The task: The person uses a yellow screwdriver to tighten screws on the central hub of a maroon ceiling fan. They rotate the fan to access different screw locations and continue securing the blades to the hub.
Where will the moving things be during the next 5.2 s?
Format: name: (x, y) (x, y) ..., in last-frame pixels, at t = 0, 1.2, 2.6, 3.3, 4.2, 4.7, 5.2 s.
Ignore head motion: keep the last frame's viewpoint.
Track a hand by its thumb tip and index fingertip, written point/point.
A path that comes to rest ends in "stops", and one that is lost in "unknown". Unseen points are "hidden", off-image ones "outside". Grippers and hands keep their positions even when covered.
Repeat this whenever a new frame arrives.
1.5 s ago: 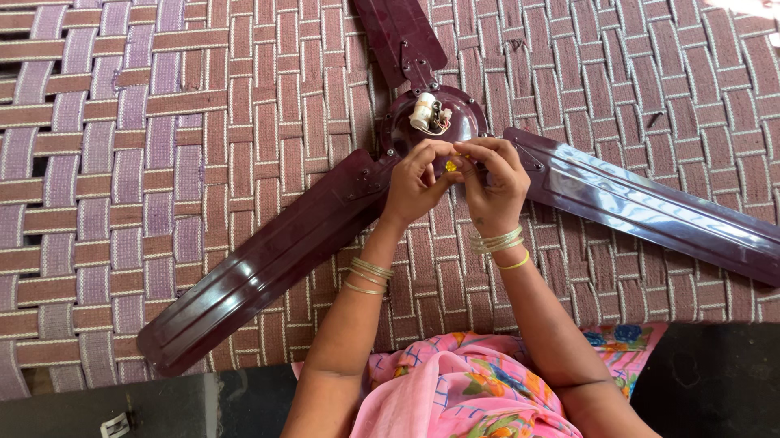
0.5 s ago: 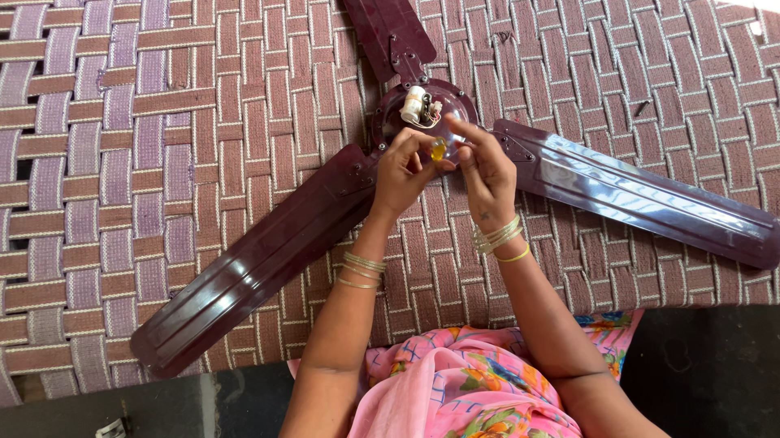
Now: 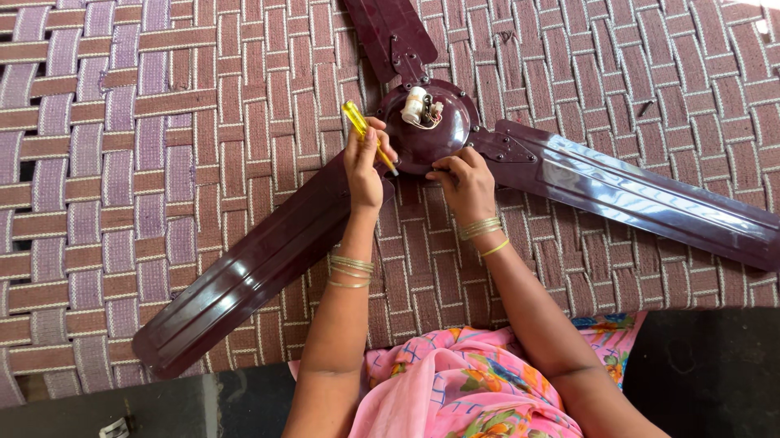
yellow screwdriver: (368, 136) (381, 128) (428, 159) (519, 124) (506, 73) (505, 73) (492, 74)
left hand: (368, 130)/(383, 126) (387, 132)/(403, 135) (434, 170)/(441, 156) (442, 180)/(438, 155) (415, 145)/(396, 148) stops
right hand: (430, 172)/(439, 163) (658, 109)/(666, 109) (423, 188)/(431, 164) (497, 131)/(515, 119) (492, 83)/(512, 69) (488, 79)/(500, 75) (474, 80)/(491, 76)

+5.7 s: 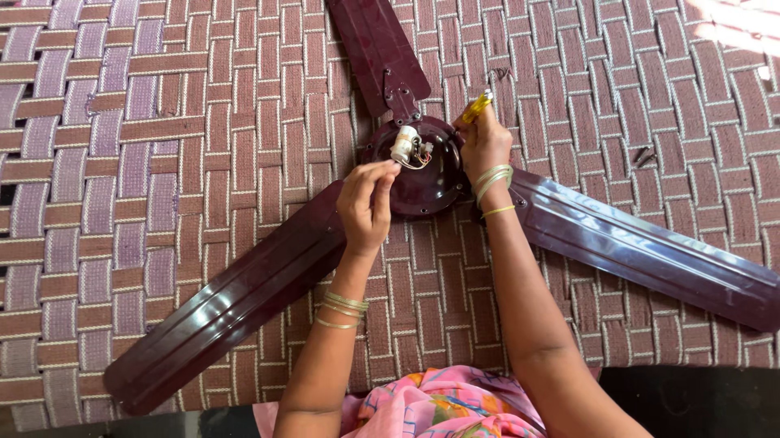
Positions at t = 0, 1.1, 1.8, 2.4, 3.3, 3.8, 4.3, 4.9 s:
yellow screwdriver: (473, 112) (469, 105) (458, 113) (479, 112) (463, 113) (487, 118) (475, 122) (462, 126)
left hand: (393, 172)/(398, 165) (476, 104)/(477, 94) (462, 107)/(467, 94) (387, 154)/(360, 140) stops
right hand: (470, 117)/(469, 111) (465, 117)/(468, 92) (465, 99)/(468, 84) (511, 70)/(501, 71) (458, 62)/(447, 68) (521, 80)/(506, 87) (486, 133)/(491, 115) (485, 120)/(490, 114)

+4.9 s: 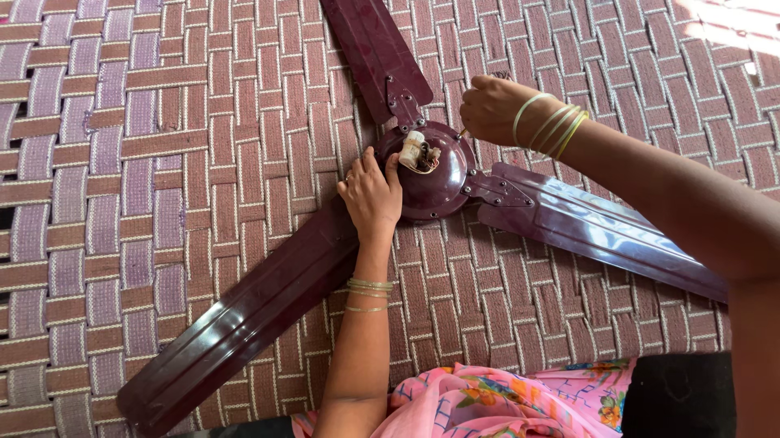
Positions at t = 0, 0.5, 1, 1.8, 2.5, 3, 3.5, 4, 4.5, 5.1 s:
yellow screwdriver: (466, 129) hidden hidden hidden hidden hidden (505, 165) (541, 170) (531, 199) (495, 199)
maroon ceiling fan: (423, 170) (425, 169) (424, 169) (422, 169) (419, 169) (420, 172) (423, 171) (429, 182) stops
left hand: (392, 155)/(367, 150) (393, 154)/(368, 149) (391, 153)/(366, 147) (392, 154)/(367, 151) (390, 154)/(366, 151) (388, 155)/(367, 153) (374, 161)/(364, 167) (376, 184)/(369, 200) (388, 203)/(372, 192) (389, 198)/(379, 196)
right hand: (487, 122)/(493, 117) (482, 137)/(506, 135) (462, 126)/(487, 125) (472, 124)/(492, 125) (459, 127)/(487, 131) (478, 129)/(495, 133) (512, 164)/(520, 160) (542, 170)/(553, 169) (529, 201)/(536, 192) (512, 201)/(495, 195)

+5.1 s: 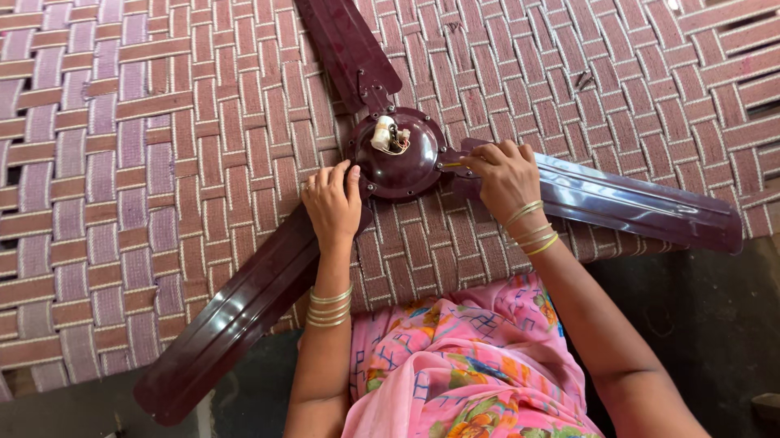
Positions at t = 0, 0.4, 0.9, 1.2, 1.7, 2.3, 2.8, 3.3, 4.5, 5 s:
left hand: (355, 167)/(346, 164) (352, 169)/(347, 168) (350, 172)/(348, 172) (358, 170)/(348, 163) (446, 188)/(430, 159) (441, 187)/(428, 158) (439, 188)/(428, 159) (439, 189)/(431, 162) (436, 186)/(428, 158) (434, 180)/(430, 158)
right hand: (480, 166)/(463, 161) (476, 166)/(460, 160) (461, 180)/(460, 167) (454, 178)/(465, 169) (456, 180)/(458, 166) (464, 184)/(476, 169) (455, 182)/(470, 176) (454, 179)/(470, 179) (451, 187)/(463, 179) (465, 191)/(476, 182)

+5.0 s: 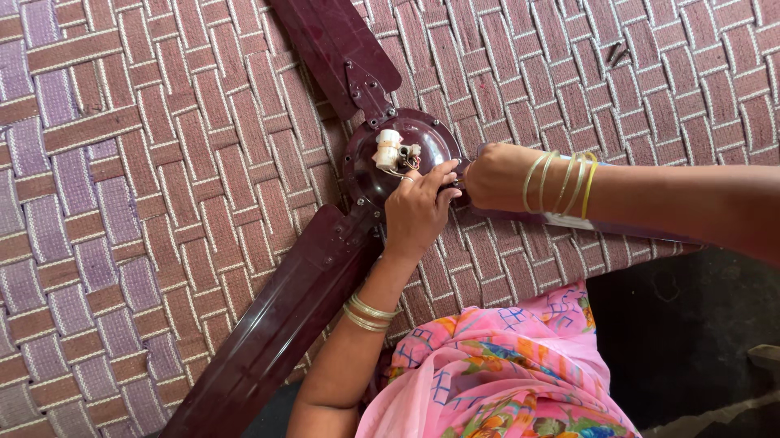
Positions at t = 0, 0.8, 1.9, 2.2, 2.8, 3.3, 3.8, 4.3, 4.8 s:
yellow screwdriver: hidden hidden (482, 164) (524, 194) (574, 224) (609, 187) (634, 138) (644, 139) (570, 170)
left hand: (460, 186)/(454, 161) (462, 185)/(454, 156) (463, 182)/(454, 171) (461, 183)/(452, 180) (382, 184)/(361, 179) (330, 227)/(297, 221) (358, 251)/(323, 241) (350, 229)/(325, 208) (350, 106)/(316, 116)
right hand: (492, 189)/(505, 179) (485, 188)/(501, 186) (487, 170)/(487, 151) (535, 212)/(537, 193) (562, 234)/(565, 223) (598, 186)/(612, 177) (623, 136)/(636, 130) (631, 145)/(636, 140) (567, 172)/(567, 154)

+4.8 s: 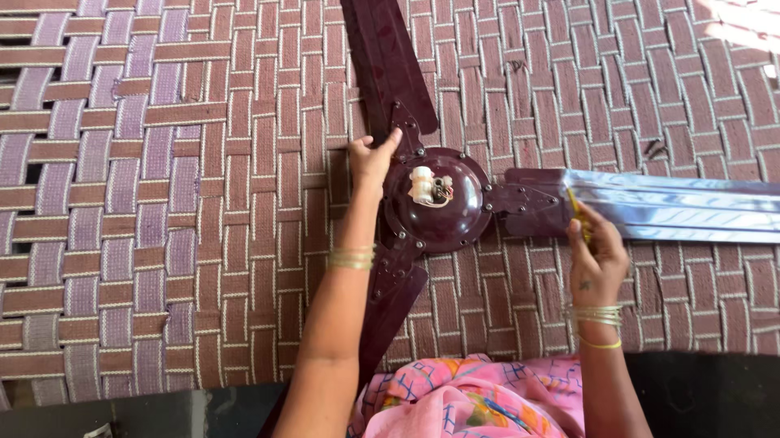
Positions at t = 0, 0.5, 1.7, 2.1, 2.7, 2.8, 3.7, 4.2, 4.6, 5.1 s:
yellow screwdriver: (581, 219) (478, 144) (429, 115) (422, 117) (420, 116) (421, 113) (422, 126) stops
left hand: (398, 133)/(368, 138) (401, 145)/(370, 145) (422, 128)/(422, 101) (422, 126)/(423, 105) (412, 126)/(415, 102) (416, 124)/(420, 102) (420, 135)/(423, 120) (429, 144)/(423, 127) (428, 141)/(419, 126) (424, 138)/(421, 129)
right hand: (578, 220)/(581, 205) (470, 145)/(473, 138) (433, 125)/(429, 105) (427, 128)/(427, 106) (421, 122)/(423, 111) (425, 119)/(423, 105) (425, 109)/(423, 94) (427, 113)/(419, 102) (421, 115)/(415, 103) (420, 110)/(415, 99)

